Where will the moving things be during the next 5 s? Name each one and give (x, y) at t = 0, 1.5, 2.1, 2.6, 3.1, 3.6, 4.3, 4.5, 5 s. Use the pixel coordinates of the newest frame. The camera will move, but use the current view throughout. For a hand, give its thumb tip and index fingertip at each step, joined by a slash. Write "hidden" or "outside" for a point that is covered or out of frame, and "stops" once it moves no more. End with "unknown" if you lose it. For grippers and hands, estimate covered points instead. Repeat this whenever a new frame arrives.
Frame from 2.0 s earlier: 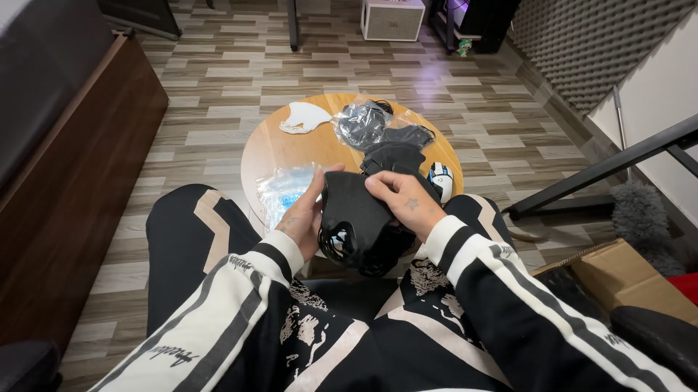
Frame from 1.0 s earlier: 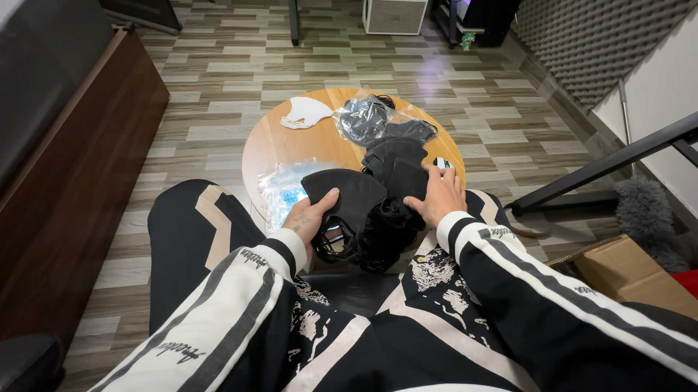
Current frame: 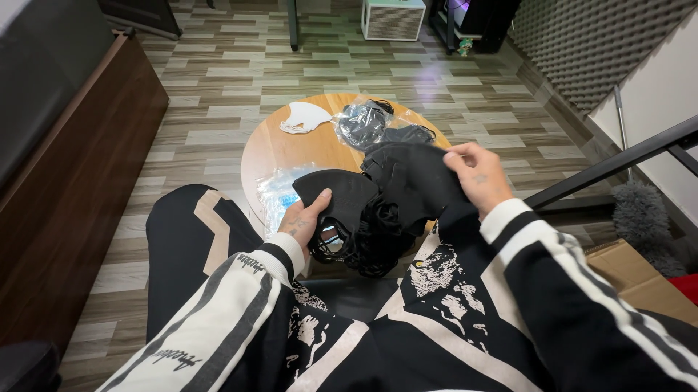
stack of black face masks: (336, 205) (356, 214) (355, 214) (339, 211) (340, 212) (340, 213) (338, 208) (344, 214) (353, 215)
black face mask: (423, 183) (360, 210) (357, 208) (342, 205) (342, 205) (342, 206) (340, 200) hidden hidden
black face mask: hidden hidden hidden (399, 187) (402, 189) (411, 188) (402, 200) (364, 213) (362, 210)
left hand: (333, 190)/(329, 202) (323, 172)/(338, 167) (352, 197)/(349, 205) (337, 195)/(331, 203) (336, 195)/(330, 204) (338, 196)/(332, 204) (338, 191)/(330, 201) (355, 190)/(347, 204) (343, 172)/(351, 199)
right hand: (448, 156)/(447, 151) (371, 177)/(364, 190) (387, 165)/(378, 179) (405, 202)/(422, 176) (408, 194)/(427, 175) (417, 187)/(434, 177) (409, 177)/(401, 175) (370, 191)/(371, 184) (364, 187)/(371, 175)

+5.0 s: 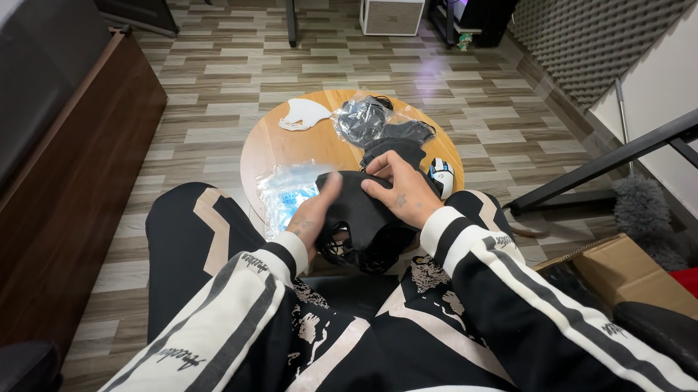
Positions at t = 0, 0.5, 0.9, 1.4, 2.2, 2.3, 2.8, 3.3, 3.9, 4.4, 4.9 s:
black face mask: (362, 207) (360, 207) (360, 211) (350, 208) (348, 207) (349, 208) (349, 207) (346, 204) hidden hidden hidden
black face mask: hidden hidden hidden hidden (402, 184) (404, 185) (407, 188) (409, 184) (360, 207) stops
left hand: (343, 169)/(351, 196) (319, 165)/(333, 164) (326, 165)/(343, 171) (342, 197)/(337, 204) (342, 196)/(335, 203) (342, 197)/(335, 203) (343, 197)/(336, 203) (339, 194)/(333, 201) (348, 189)/(343, 197) (332, 168)/(349, 193) (321, 163)/(332, 163)
right hand: (364, 184)/(371, 172) (371, 178)/(367, 188) (364, 180)/(361, 194) (397, 171)/(397, 171) (411, 192)/(429, 173) (414, 189)/(431, 174) (420, 180)/(425, 178) (426, 164)/(430, 162) (360, 179)/(363, 176) (360, 173)/(370, 171) (369, 172)/(367, 189)

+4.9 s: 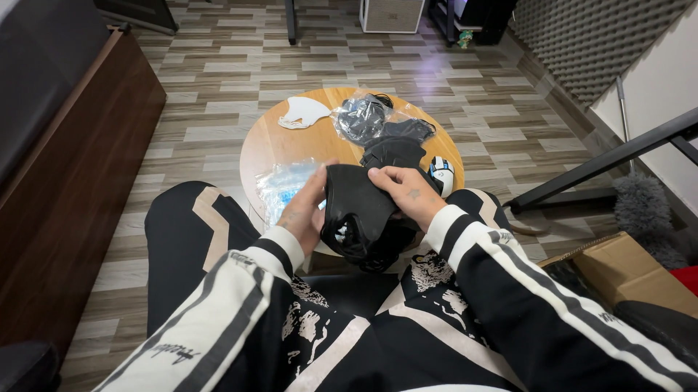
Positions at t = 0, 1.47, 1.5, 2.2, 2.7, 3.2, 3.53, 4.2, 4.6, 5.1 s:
stack of black face masks: (359, 207) (341, 204) (341, 204) (337, 200) (344, 203) (351, 206) (352, 205) (356, 207) (349, 203) (339, 201)
black face mask: (361, 201) (343, 198) (343, 198) (339, 194) hidden hidden hidden hidden hidden hidden
black face mask: hidden (402, 179) (402, 179) (415, 178) (362, 208) (358, 201) (359, 202) (358, 201) (351, 196) (341, 194)
left hand: (323, 162)/(334, 161) (339, 190)/(332, 199) (339, 191)/(332, 199) (335, 185)/(329, 195) (348, 187)/(343, 198) (340, 173)/(353, 190) (349, 185)/(350, 198) (321, 163)/(337, 163) (344, 189)/(340, 197) (338, 188)/(332, 196)
right hand: (372, 171)/(369, 188) (407, 193)/(426, 170) (408, 192)/(426, 170) (442, 152)/(443, 151) (360, 175)/(365, 173) (360, 166)/(369, 169) (364, 167)/(368, 173) (371, 172)/(367, 187) (397, 156)/(391, 166) (398, 194)/(416, 167)

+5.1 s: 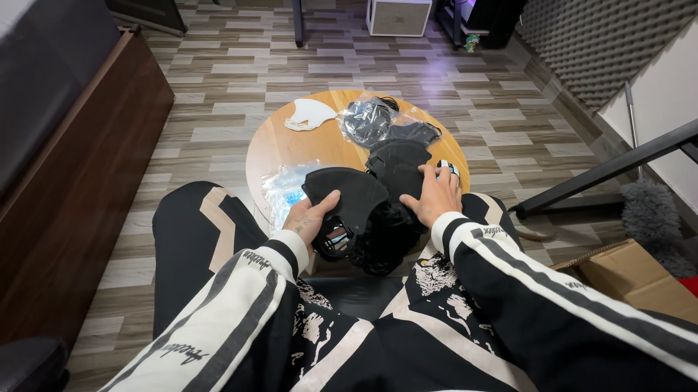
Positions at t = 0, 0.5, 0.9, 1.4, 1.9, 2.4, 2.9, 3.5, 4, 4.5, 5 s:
stack of black face masks: (345, 204) (345, 204) (342, 202) (346, 203) (354, 207) (357, 206) (362, 210) (355, 204) (338, 200) stops
black face mask: (402, 180) (409, 190) (416, 183) (374, 204) (362, 202) (364, 202) (364, 204) (357, 197) (340, 193) stops
left hand: (344, 191)/(337, 199) (343, 191)/(338, 198) (341, 188)/(336, 197) (348, 189)/(345, 199) (358, 194)/(354, 207) (360, 192)/(356, 200) (327, 168)/(344, 164) (353, 192)/(348, 201) (335, 190)/(329, 198) stops
right hand: (404, 198)/(421, 170) (415, 189)/(428, 173) (430, 150)/(430, 148) (376, 182)/(377, 174) (361, 178)/(370, 174) (367, 168)/(369, 174) (373, 174)/(367, 192) (391, 161)/(385, 173) (406, 204)/(424, 176) (423, 182)/(430, 172) (433, 163)/(437, 159)

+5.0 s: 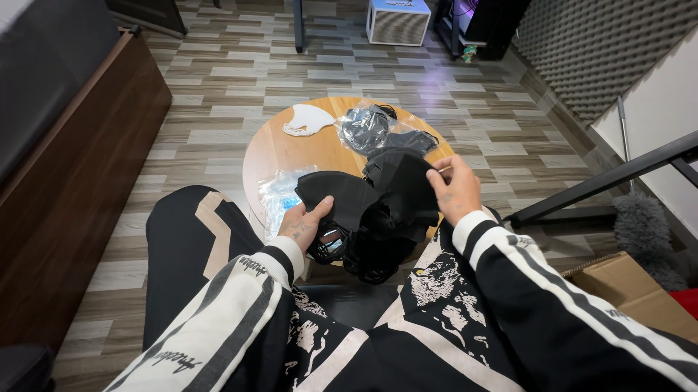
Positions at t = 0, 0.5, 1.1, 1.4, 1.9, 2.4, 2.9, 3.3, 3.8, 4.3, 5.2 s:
stack of black face masks: (337, 206) (336, 203) (351, 210) (353, 211) (356, 210) (363, 217) (373, 201) (399, 203) (406, 204) (407, 206) (398, 205)
clear plastic bag: (287, 198) (287, 198) (287, 198) (287, 198) (287, 198) (287, 198) (287, 198) (287, 198) (287, 198) (317, 206) (321, 168)
black face mask: (412, 193) (396, 202) (360, 203) (360, 204) (365, 205) (365, 211) (373, 196) hidden hidden hidden hidden
left hand: (333, 197)/(326, 204) (336, 194)/(331, 201) (364, 197)/(359, 211) (362, 198)/(359, 211) (360, 198)/(358, 205) (334, 175)/(347, 170) (370, 180)/(357, 180) (370, 179)/(358, 186) (291, 216)/(267, 214) (294, 226)/(273, 216) (304, 173)/(299, 158)
right hand: (432, 173)/(435, 169) (403, 171)/(396, 159) (363, 174)/(371, 171) (363, 174)/(372, 173) (363, 170)/(365, 176) (377, 184)/(371, 201) (398, 153)/(393, 165) (398, 179)/(404, 185) (414, 184)/(415, 190) (411, 184)/(412, 192) (400, 185)/(400, 191)

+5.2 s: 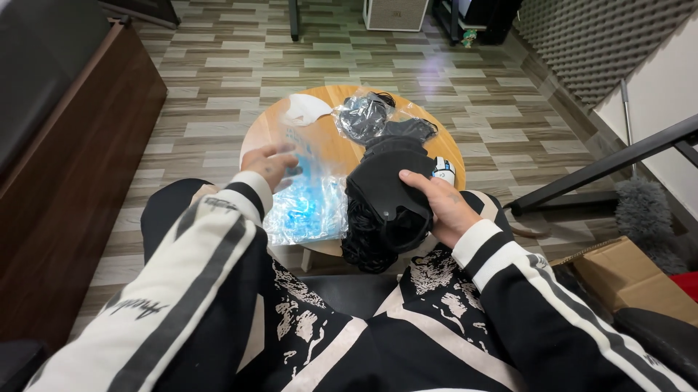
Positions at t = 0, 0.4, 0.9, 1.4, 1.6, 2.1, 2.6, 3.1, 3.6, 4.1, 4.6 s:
stack of black face masks: (393, 194) (379, 188) (397, 184) (413, 138) (410, 149) (392, 172) (385, 177) (375, 178) (361, 176) (366, 168) (355, 156)
clear plastic bag: (300, 155) (318, 149) (339, 165) (356, 169) (358, 181) (377, 168) (380, 170) (371, 168) (359, 169) (362, 163) (348, 147)
left hand: (298, 163)/(293, 148) (322, 146)/(316, 143) (340, 153)/(329, 151) (359, 160)/(353, 152) (368, 172)/(365, 158) (375, 158)/(370, 144) (376, 125)/(358, 100) (361, 166)/(348, 161) (357, 164)/(339, 168) (362, 150)/(341, 157) (344, 141)/(331, 154)
right hand: (393, 173)/(395, 179) (378, 171)/(378, 178) (393, 168)/(397, 172) (410, 125)/(410, 120) (398, 139)/(393, 131) (396, 163)/(392, 158) (387, 170)/(389, 177) (394, 164)/(386, 169) (392, 154)/(378, 153) (398, 153)/(403, 170) (405, 155)/(404, 167)

